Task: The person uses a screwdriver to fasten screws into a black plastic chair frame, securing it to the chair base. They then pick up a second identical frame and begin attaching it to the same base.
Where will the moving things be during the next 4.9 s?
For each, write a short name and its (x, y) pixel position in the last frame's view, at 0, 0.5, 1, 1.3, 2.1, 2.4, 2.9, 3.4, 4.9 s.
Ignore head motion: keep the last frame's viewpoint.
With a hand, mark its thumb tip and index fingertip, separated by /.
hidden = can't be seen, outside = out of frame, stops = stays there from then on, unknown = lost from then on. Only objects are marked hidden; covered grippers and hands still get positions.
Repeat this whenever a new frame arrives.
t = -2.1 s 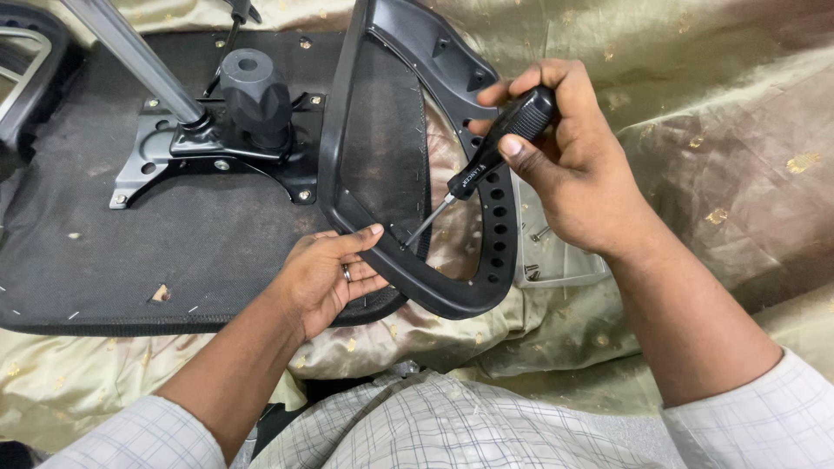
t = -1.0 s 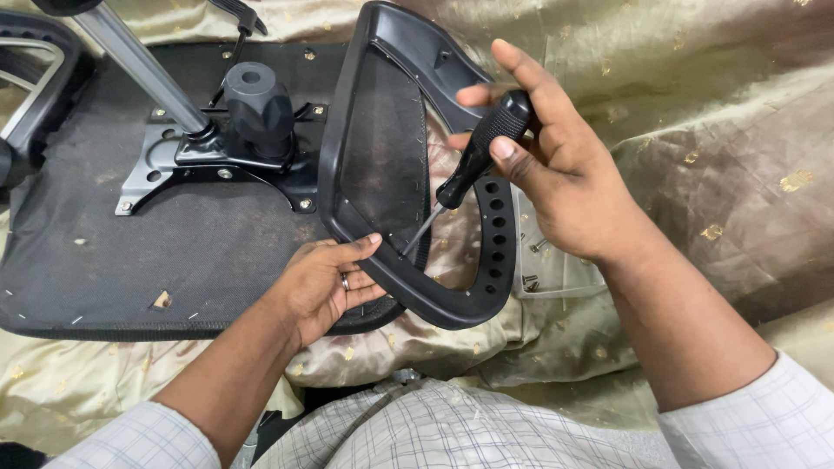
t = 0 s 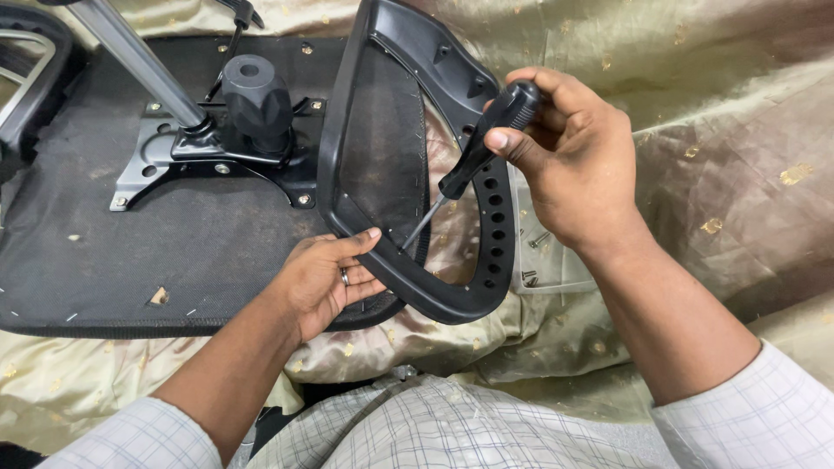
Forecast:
black-handled screwdriver: (474, 156) (477, 155) (614, 160) (602, 296) hidden hidden hidden hidden hidden
left hand: (377, 231)/(378, 252) (378, 230)/(375, 251) (365, 225)/(370, 236) (366, 218)/(370, 231) (368, 222)/(373, 233) (370, 225)/(376, 234) (343, 205)/(347, 198) (350, 230)/(349, 213) (353, 235)/(352, 215)
right hand: (488, 138)/(504, 85) (490, 119)/(509, 94) (622, 102)/(625, 74) (547, 213)/(547, 223) (530, 241)/(514, 226) (526, 239)/(517, 230) (523, 240)/(514, 226) (522, 238)/(517, 225) (541, 232)/(531, 220)

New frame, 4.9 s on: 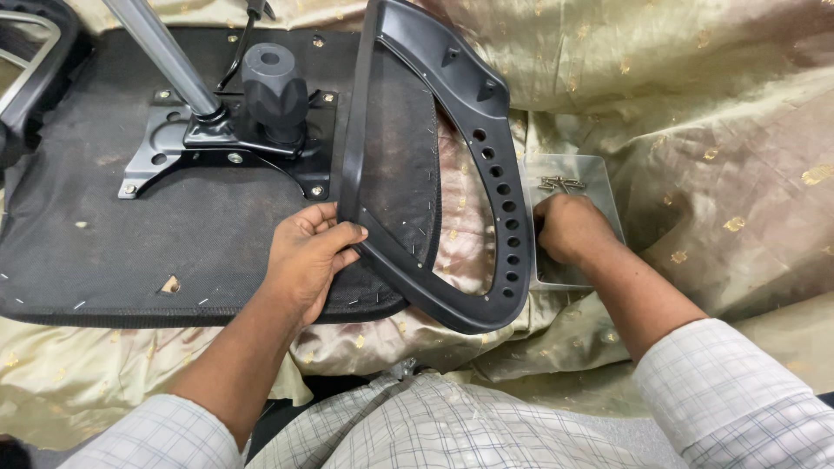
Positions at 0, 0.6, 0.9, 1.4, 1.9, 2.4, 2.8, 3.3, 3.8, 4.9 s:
black-handled screwdriver: hidden (607, 270) (539, 251) (444, 253) (442, 253) (442, 254) (442, 252) (440, 253) (465, 184) (460, 154)
small metal screw: hidden (544, 189) (475, 173) (366, 199) (362, 208) (359, 213) (359, 217) (362, 215) (364, 218) (370, 213)
right hand: (544, 235)/(534, 223) (552, 200)/(550, 198) (476, 183)/(478, 175) (368, 202)/(375, 191) (367, 205)/(370, 203) (361, 211)/(373, 209) (363, 218)/(366, 215) (367, 215)/(363, 215) (458, 135)/(450, 95) (501, 121)/(521, 83)

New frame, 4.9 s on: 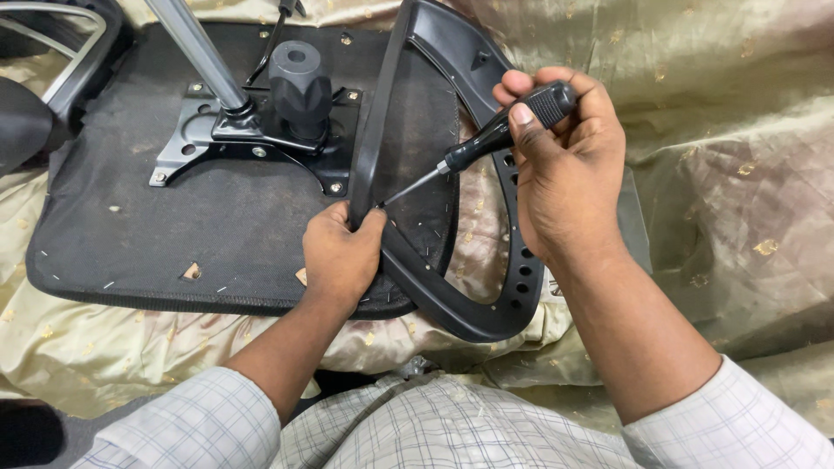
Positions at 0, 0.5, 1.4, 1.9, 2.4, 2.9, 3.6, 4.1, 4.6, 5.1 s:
black-handled screwdriver: (476, 146) (460, 141) (449, 132) (438, 123) (441, 123) (428, 130) (432, 136) (434, 137) (432, 140) (421, 135)
small metal screw: (382, 205) (377, 208) (374, 208) (371, 209) (376, 210) (369, 214) (362, 219) (360, 225) (358, 230) (354, 230)
left hand: (378, 210)/(380, 216) (377, 220)/(383, 222) (377, 227)/(382, 225) (377, 228)/(382, 224) (380, 230)/(380, 229) (375, 233)/(381, 230) (377, 232)/(377, 230) (376, 237)/(377, 240) stops
right hand: (519, 113)/(541, 74) (480, 128)/(533, 72) (505, 99)/(500, 47) (492, 85)/(486, 47) (488, 80)/(483, 37) (489, 92)/(475, 59) (489, 84)/(484, 73) (497, 93)/(484, 41) (493, 82)/(483, 42) (487, 95)/(470, 50)

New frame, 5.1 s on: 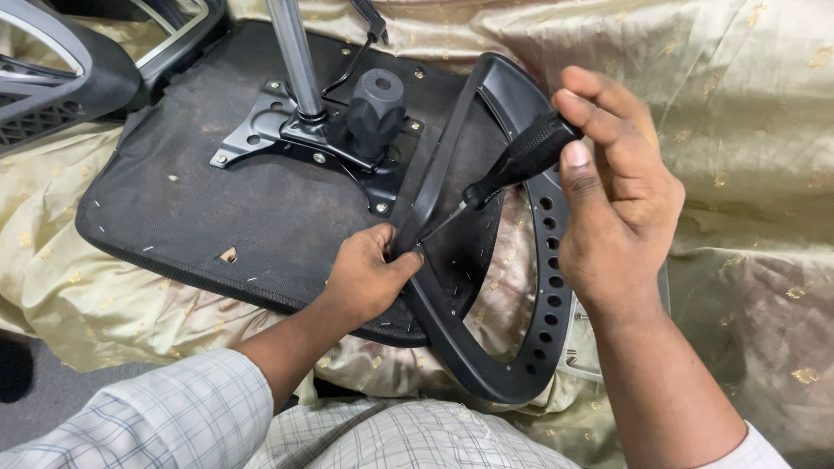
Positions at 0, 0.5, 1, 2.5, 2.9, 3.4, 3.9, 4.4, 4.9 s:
black-handled screwdriver: (502, 173) (496, 182) (505, 177) (505, 179) (505, 189) (513, 194) (510, 189) (514, 186) (511, 195)
right hand: (570, 153)/(564, 113) (554, 152)/(565, 106) (541, 138)/(567, 119) (538, 132)/(570, 124) (532, 161)/(578, 147) (545, 160)/(590, 152) (539, 156)/(590, 152) (549, 148)/(589, 147) (537, 155)/(596, 169)

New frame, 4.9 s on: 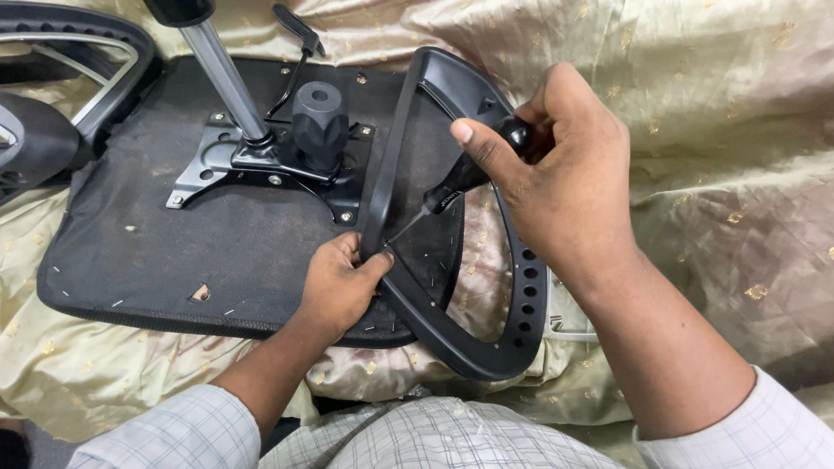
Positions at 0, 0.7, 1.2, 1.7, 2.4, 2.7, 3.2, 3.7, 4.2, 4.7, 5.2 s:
right hand: (474, 135)/(534, 138) (487, 129)/(539, 131) (501, 137)/(537, 129) (509, 152)/(546, 159) (481, 145)/(512, 125) (480, 131)/(489, 103) (478, 152)/(521, 167) (475, 156)/(507, 136) (483, 154)/(476, 112) (504, 152)/(502, 123) (506, 155)/(532, 155)

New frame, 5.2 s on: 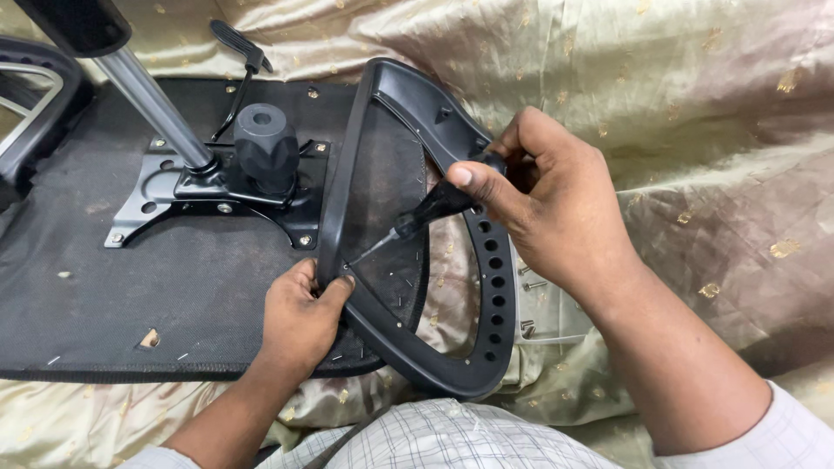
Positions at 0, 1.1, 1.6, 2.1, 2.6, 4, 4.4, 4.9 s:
black-handled screwdriver: (429, 208) (412, 205) (414, 211) (409, 213) (405, 211) (387, 211) (381, 199) (385, 204)
small metal screw: (347, 266) (332, 280) (334, 281) (339, 278) (334, 279) (324, 281) stops
right hand: (464, 177)/(492, 174) (467, 188)/(467, 134) (435, 166)/(469, 149) (433, 184)/(476, 163) (434, 186)/(444, 152) (406, 179)/(436, 139) (430, 172)/(415, 127) (422, 175)/(440, 118)

